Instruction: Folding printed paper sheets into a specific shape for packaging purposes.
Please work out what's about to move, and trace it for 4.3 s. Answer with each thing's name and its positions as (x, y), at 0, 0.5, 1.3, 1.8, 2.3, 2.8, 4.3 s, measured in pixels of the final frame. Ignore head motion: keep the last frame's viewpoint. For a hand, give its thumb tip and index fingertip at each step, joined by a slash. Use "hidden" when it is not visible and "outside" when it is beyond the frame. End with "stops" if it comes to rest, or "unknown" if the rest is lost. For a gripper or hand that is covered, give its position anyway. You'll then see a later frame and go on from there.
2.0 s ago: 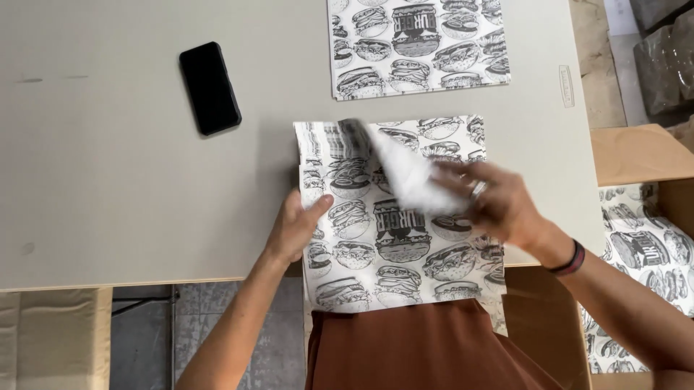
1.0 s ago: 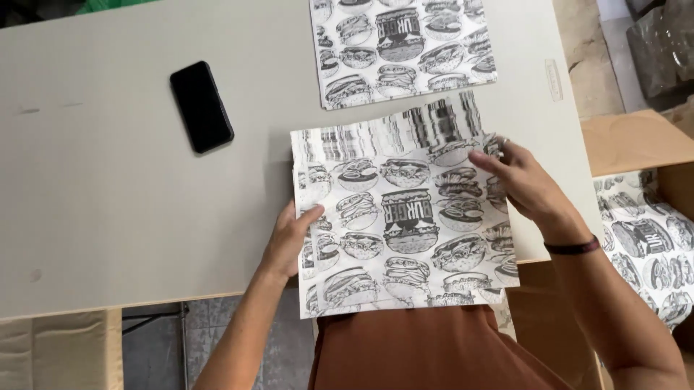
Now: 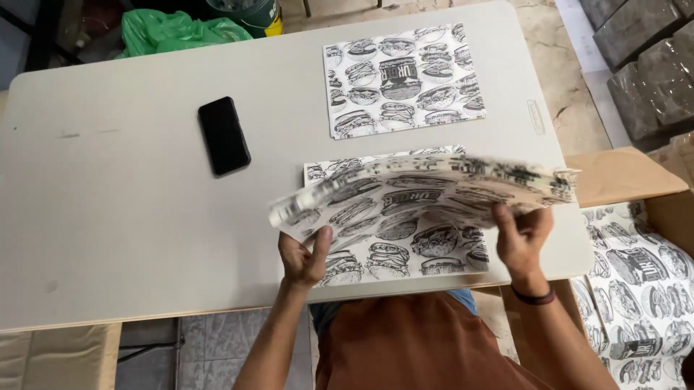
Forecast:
stack of burger-print paper sheets: (414, 204) (407, 184) (397, 215) (397, 215) (397, 215) (397, 215) hidden
stack of burger-print paper sheets: (402, 80) (402, 80) (402, 80) (394, 72) (395, 70) (400, 75) (413, 193)
left hand: (328, 231)/(315, 207) (326, 222)/(309, 194) (312, 192)/(280, 169) (342, 106)/(317, 90) (365, 57)/(364, 16) (372, 65)/(366, 36) (295, 176)/(328, 166)
right hand: (504, 206)/(518, 188) (495, 182)/(503, 163) (475, 169)/(497, 174) (460, 104)/(471, 90) (448, 121)/(464, 79) (443, 112)/(450, 89) (496, 155)/(491, 156)

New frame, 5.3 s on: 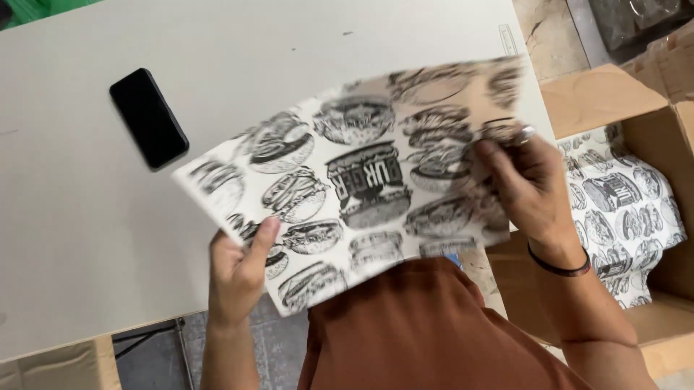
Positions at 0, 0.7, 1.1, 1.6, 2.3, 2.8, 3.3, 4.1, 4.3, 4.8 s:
left hand: (274, 229)/(275, 207) (311, 146)/(336, 93) (384, 138)/(388, 96) (387, 135)/(389, 130) (379, 114)/(383, 145) (380, 105)/(386, 140) (388, 107)/(390, 144) (385, 116)/(386, 151) (385, 115)/(395, 129) (376, 107)/(399, 106)
right hand: (481, 143)/(480, 152) (440, 161)/(441, 173) (434, 163)/(430, 169) (460, 116)/(457, 110) (448, 124)/(426, 109) (448, 123)/(434, 101) (447, 111)/(427, 96) (475, 107)/(444, 94) (462, 118)/(437, 96) (439, 118)/(433, 92)

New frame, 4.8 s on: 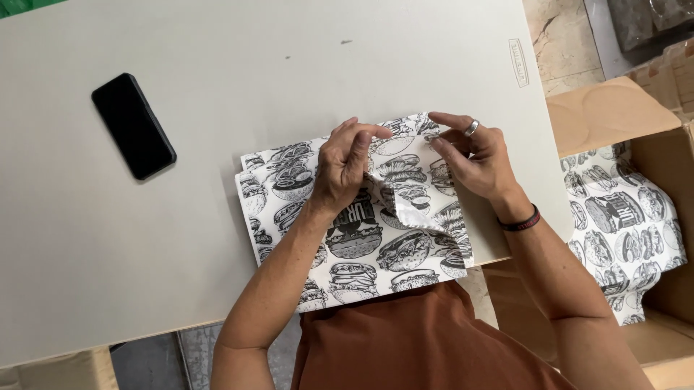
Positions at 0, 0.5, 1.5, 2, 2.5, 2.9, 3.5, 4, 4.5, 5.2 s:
left hand: (365, 135)/(390, 130) (385, 142)/(385, 160) (375, 134)/(377, 173) (369, 135)/(372, 166) (371, 136)/(373, 174) (366, 135)/(374, 153) (371, 131)/(377, 174) (372, 135)/(381, 152) (351, 133)/(374, 139) (368, 135)/(369, 168)
right hand: (434, 144)/(428, 116) (430, 157)/(423, 128) (438, 152)/(416, 120) (470, 161)/(436, 119) (443, 153)/(419, 118) (455, 155)/(419, 127) (439, 154)/(417, 125) (435, 165)/(407, 136) (466, 143)/(444, 105) (443, 166)/(416, 130)

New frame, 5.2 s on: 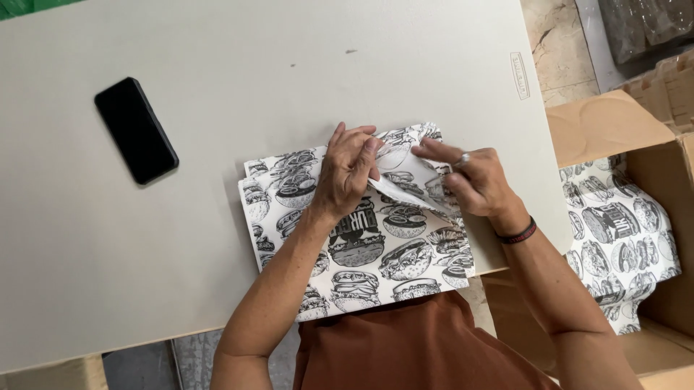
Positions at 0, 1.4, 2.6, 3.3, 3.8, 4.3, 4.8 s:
left hand: (374, 145)/(374, 177) (371, 141)/(377, 183) (368, 143)/(374, 182) (368, 142)/(376, 163) (376, 143)/(380, 180) (374, 144)/(375, 173) (375, 144)/(376, 184)
right hand: (448, 177)/(422, 141) (448, 160)/(428, 129) (453, 161)/(430, 127) (468, 160)/(441, 123) (446, 162)/(425, 133) (471, 158)/(439, 125) (441, 165)/(420, 135)

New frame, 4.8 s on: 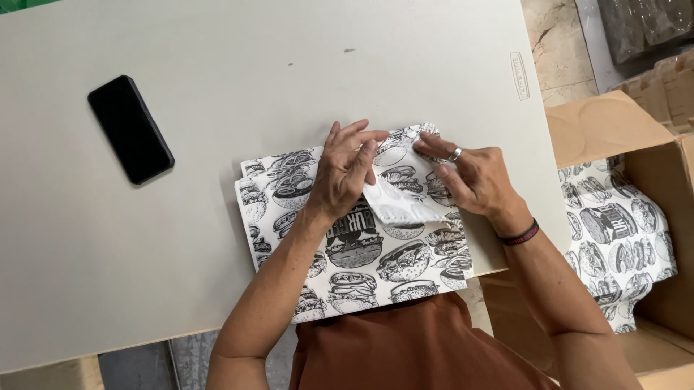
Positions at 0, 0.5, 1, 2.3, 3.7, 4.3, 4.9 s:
left hand: (373, 145)/(374, 185) (364, 140)/(377, 153) (376, 145)/(376, 183) (376, 146)/(374, 181) (387, 179)/(381, 177) (385, 169)/(393, 159) (380, 179)/(378, 178)
right hand: (439, 167)/(418, 136) (465, 155)/(438, 123) (436, 169)/(417, 135) (422, 172)/(419, 119) (434, 137)/(409, 135) (412, 154)/(410, 152) (422, 150)/(410, 146)

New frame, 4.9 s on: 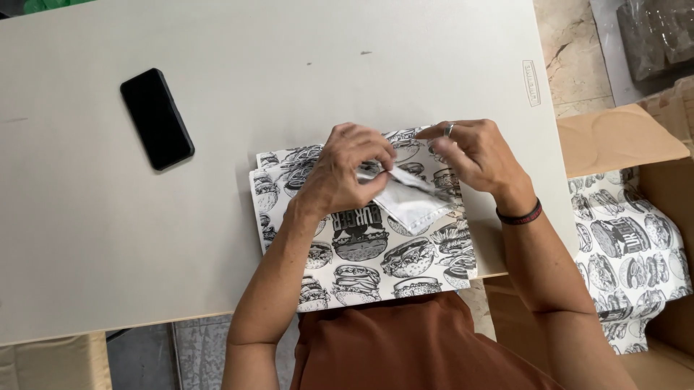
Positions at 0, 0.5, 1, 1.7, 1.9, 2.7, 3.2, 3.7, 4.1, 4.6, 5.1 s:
left hand: (391, 173)/(388, 172) (394, 165)/(399, 153) (389, 177)/(385, 175) (378, 143)/(397, 152) (379, 143)/(382, 178) (391, 145)/(376, 176) (390, 144)/(384, 157) (399, 146)/(385, 174) (385, 140)/(390, 141) (392, 140)/(383, 176) (395, 145)/(386, 173)
right hand: (432, 145)/(421, 142) (417, 152)/(421, 154) (419, 161)/(421, 142) (457, 140)/(421, 134) (469, 155)/(440, 129) (486, 159)/(456, 123) (470, 152)/(444, 122) (447, 165)/(426, 134) (480, 161)/(451, 125) (447, 168)/(427, 133) (481, 163)/(455, 124)

